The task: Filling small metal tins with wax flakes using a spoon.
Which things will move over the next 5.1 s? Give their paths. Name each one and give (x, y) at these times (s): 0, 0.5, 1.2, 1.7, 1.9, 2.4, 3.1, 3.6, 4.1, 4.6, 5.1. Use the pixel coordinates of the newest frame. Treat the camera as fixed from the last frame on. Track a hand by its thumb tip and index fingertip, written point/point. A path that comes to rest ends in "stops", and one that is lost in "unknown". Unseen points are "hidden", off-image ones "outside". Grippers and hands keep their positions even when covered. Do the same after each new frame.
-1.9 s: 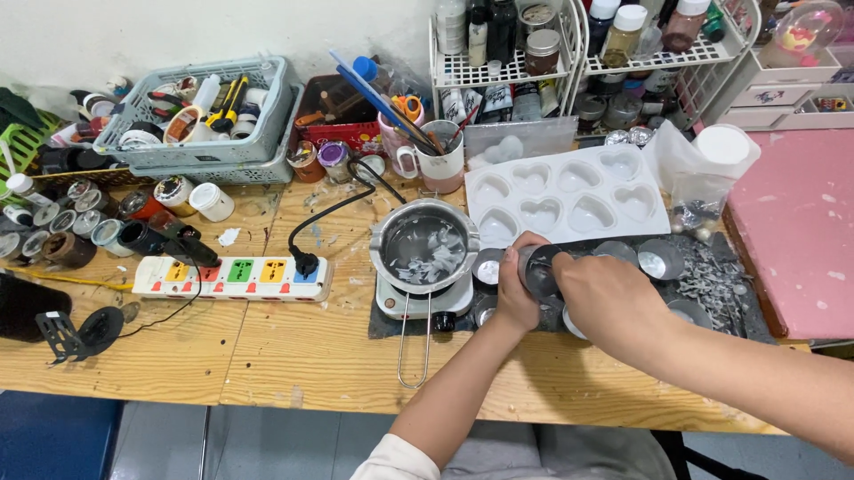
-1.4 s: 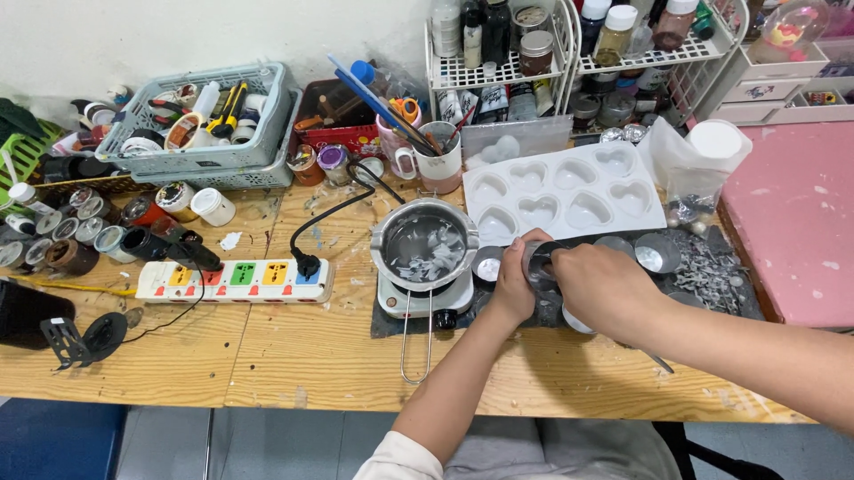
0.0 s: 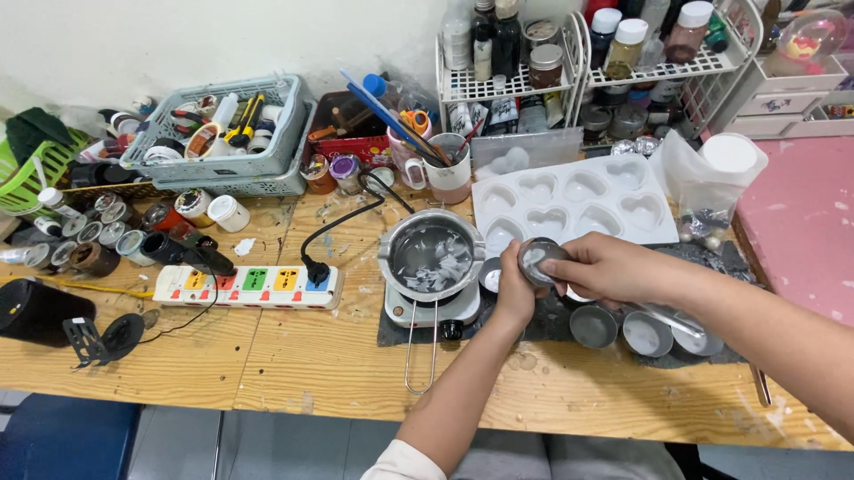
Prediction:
small round metal tin: (540, 263) (544, 266) (551, 271) (554, 274) (552, 266) (538, 263) (536, 267) (536, 265) (544, 263) (545, 275) (544, 277)
metal spoon: (587, 283) (460, 232) (563, 270) (567, 271) (565, 261) (552, 247) (549, 254) (549, 256) (560, 255) (528, 221) (480, 224)
left hand: (510, 243)/(544, 251) (527, 248)/(548, 259) (527, 242)/(558, 263) (531, 244)/(563, 270) (526, 243)/(552, 251) (505, 242)/(539, 245) (514, 246)/(540, 253) (513, 240)/(545, 255) (521, 246)/(546, 246) (516, 248)/(541, 255) (533, 251)/(547, 257)
right hand: (546, 267)/(565, 293) (461, 247)/(485, 227) (604, 285)/(603, 282) (586, 285)/(601, 280) (575, 268)/(585, 260) (556, 256)/(575, 250) (571, 270)/(574, 264) (557, 274)/(571, 268) (555, 271)/(570, 271) (499, 232)/(535, 232) (476, 236)/(493, 219)

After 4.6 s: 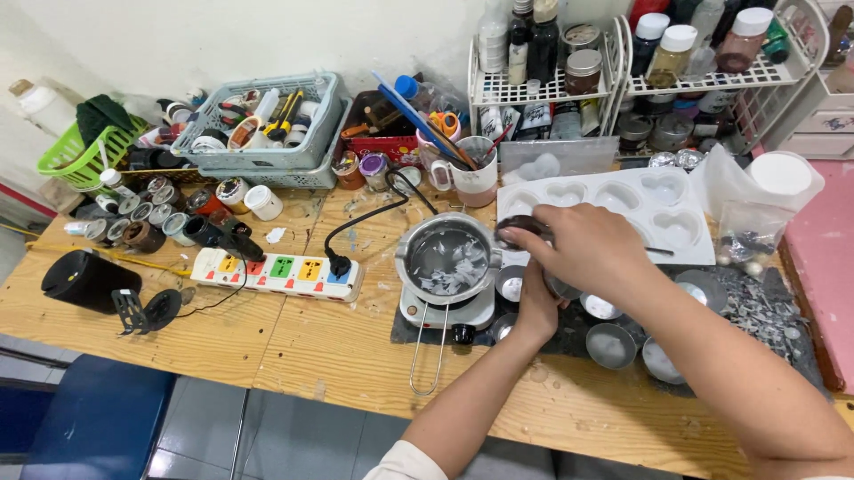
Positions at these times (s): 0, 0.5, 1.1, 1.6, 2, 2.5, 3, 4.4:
small round metal tin: (562, 284) (560, 286) (567, 274) (565, 289) (570, 291) (581, 295) (578, 291) (565, 274)
metal spoon: (540, 229) (491, 230) (575, 269) (577, 291) (577, 287) (583, 295) (583, 294) (570, 255)
left hand: (534, 254)/(560, 263) (551, 259)/(565, 266) (538, 250)/(574, 263) (542, 261)/(575, 275) (549, 259)/(583, 275) (566, 261)/(592, 284) (558, 259)/(585, 279) (536, 247)/(576, 251)
right hand: (508, 239)/(548, 241) (486, 242)/(506, 226) (615, 291)/(612, 282) (608, 309)/(604, 297) (611, 314)/(600, 301) (608, 327)/(604, 313) (585, 305)/(595, 310) (575, 263)/(589, 247)

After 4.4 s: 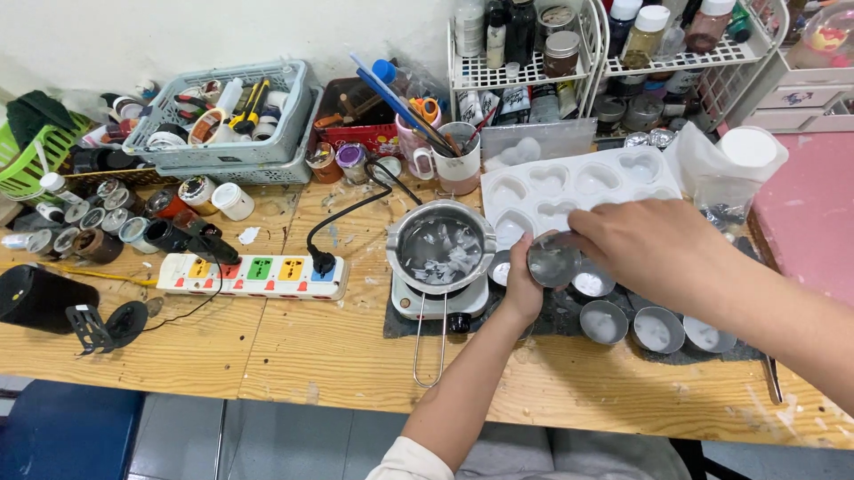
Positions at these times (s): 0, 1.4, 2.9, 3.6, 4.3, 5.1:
small round metal tin: (552, 260) (575, 281) (550, 264) (557, 259) (557, 263) (552, 253)
metal spoon: (567, 240) (585, 278) (494, 211) (567, 251) (582, 248) (575, 254)
left hand: (523, 234)/(563, 237) (561, 248)/(584, 278) (534, 232)/(561, 241) (529, 232)/(566, 245) (532, 234)/(565, 250) (524, 226)/(561, 253)
right hand: (573, 247)/(586, 230) (612, 301)/(605, 300) (497, 218)/(515, 211) (605, 263)/(603, 254) (590, 260)/(617, 257) (616, 267)/(612, 257)

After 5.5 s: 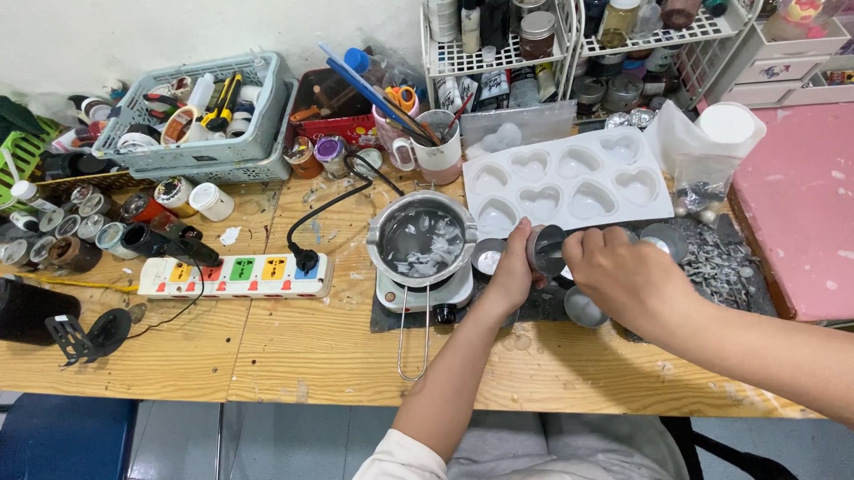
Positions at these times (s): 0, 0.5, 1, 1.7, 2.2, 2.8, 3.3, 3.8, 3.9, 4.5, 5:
small round metal tin: (546, 251) (556, 267) (554, 268) (534, 250) (537, 256) (547, 248) (542, 250) (535, 251) (532, 252) (531, 253) (538, 251)
metal spoon: (558, 248) (563, 263) (562, 264) (529, 223) (467, 212) (564, 255) (554, 237) (554, 235) (549, 238) (543, 235) (555, 239)
left hand: (521, 220)/(550, 244) (540, 233)/(564, 252) (539, 243)/(569, 257) (505, 230)/(528, 246) (510, 221)/(537, 229) (518, 214)/(563, 243) (514, 226)/(547, 237) (505, 232)/(538, 235) (504, 234)/(538, 235) (509, 223)/(541, 240) (514, 233)/(542, 239)
right hand: (603, 264)/(598, 249) (594, 279)/(595, 277) (591, 291)/(577, 287) (515, 223)/(531, 253) (463, 233)/(491, 206) (609, 266)/(596, 246) (589, 255)/(594, 254) (595, 252)/(596, 248) (588, 256)/(588, 253) (580, 250)/(575, 244) (591, 258)/(592, 255)

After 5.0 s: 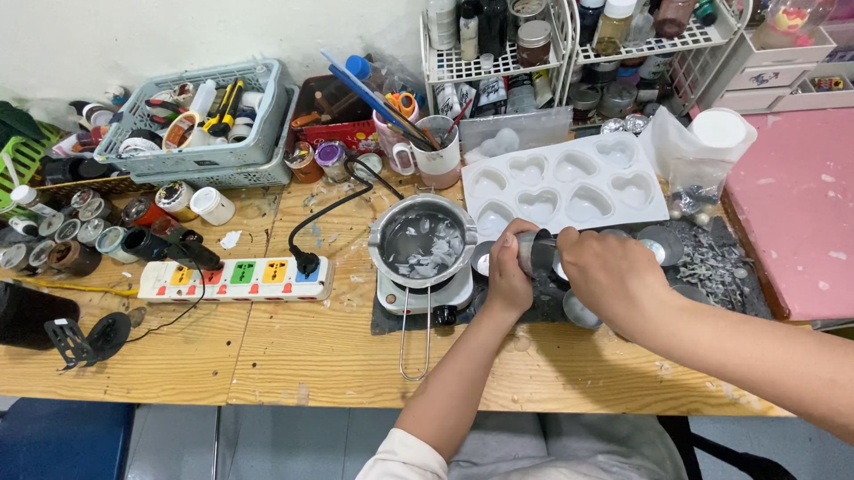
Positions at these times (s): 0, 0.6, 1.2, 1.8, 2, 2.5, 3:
small round metal tin: (535, 253) (544, 260) (540, 257) (534, 254) (538, 254) (535, 251) (554, 267)
metal spoon: (551, 241) (567, 250) (569, 244) (568, 247) (563, 267) (565, 249) (565, 268)
left hand: (511, 236)/(539, 241) (523, 235)/(547, 246) (517, 226)/(548, 249) (505, 228)/(541, 241) (508, 227)/(543, 241) (507, 225)/(543, 244) (536, 238)/(558, 256)
right hand: (586, 260)/(588, 256) (591, 261)/(593, 259) (580, 256)/(599, 250) (583, 262)/(607, 265) (596, 284)/(599, 273) (609, 265)/(607, 255) (594, 279)/(600, 281)

